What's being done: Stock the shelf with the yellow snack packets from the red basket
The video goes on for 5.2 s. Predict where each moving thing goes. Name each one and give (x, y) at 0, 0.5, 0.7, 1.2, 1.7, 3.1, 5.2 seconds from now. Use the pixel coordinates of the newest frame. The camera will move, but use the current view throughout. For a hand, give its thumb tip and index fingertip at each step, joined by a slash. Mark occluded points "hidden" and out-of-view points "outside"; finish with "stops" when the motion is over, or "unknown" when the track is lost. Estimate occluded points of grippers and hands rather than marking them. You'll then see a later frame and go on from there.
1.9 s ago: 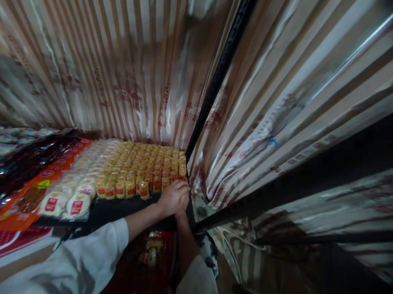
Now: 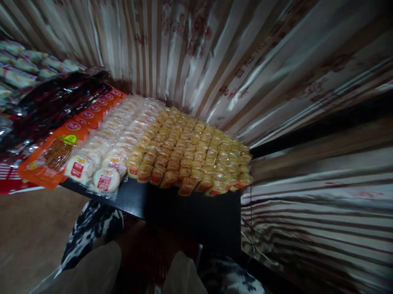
yellow snack packet: hidden hidden hidden (145, 242) (185, 244) (246, 189) (247, 192)

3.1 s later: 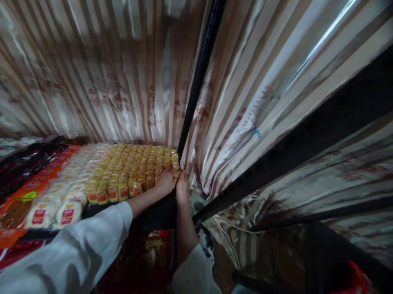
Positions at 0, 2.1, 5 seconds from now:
left hand: (176, 177)/(177, 173) (170, 192)/(175, 190) (120, 257)/(118, 254)
right hand: (184, 172)/(178, 170) (172, 186)/(181, 177) (130, 260)/(134, 255)

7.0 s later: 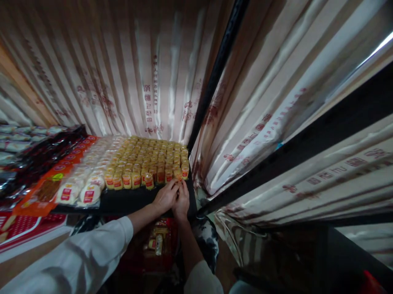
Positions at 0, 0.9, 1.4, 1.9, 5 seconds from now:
right hand: (177, 192)/(178, 181) (184, 186)/(185, 177) (181, 183)/(184, 173) (182, 180)/(189, 171) (135, 244)/(133, 247)

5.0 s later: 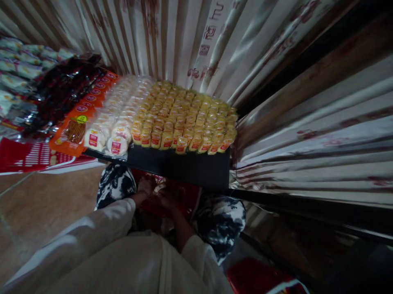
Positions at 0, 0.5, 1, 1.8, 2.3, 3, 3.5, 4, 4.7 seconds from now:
yellow snack packet: hidden (157, 191) (159, 192) (179, 192) (190, 168) (217, 155) (209, 147) stops

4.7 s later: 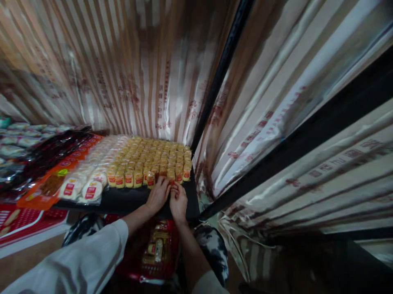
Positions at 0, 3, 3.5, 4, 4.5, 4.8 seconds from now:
yellow snack packet: hidden hidden (151, 227) (151, 225) (152, 218) (153, 198)

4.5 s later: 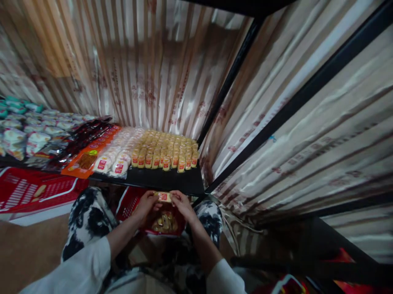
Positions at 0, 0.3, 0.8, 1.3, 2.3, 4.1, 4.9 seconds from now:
yellow snack packet: (163, 197) (165, 182) (174, 166) (176, 165) (175, 163) (175, 167) (175, 167)
left hand: (159, 196)/(158, 194) (164, 179)/(162, 174) (172, 164)/(174, 159) (175, 163)/(178, 159) (175, 175)/(180, 168) (153, 214)/(152, 215) unknown
right hand: (170, 195)/(169, 194) (171, 186)/(170, 184) (181, 176)/(180, 169) (183, 175)/(183, 167) (182, 176)/(182, 166) unknown

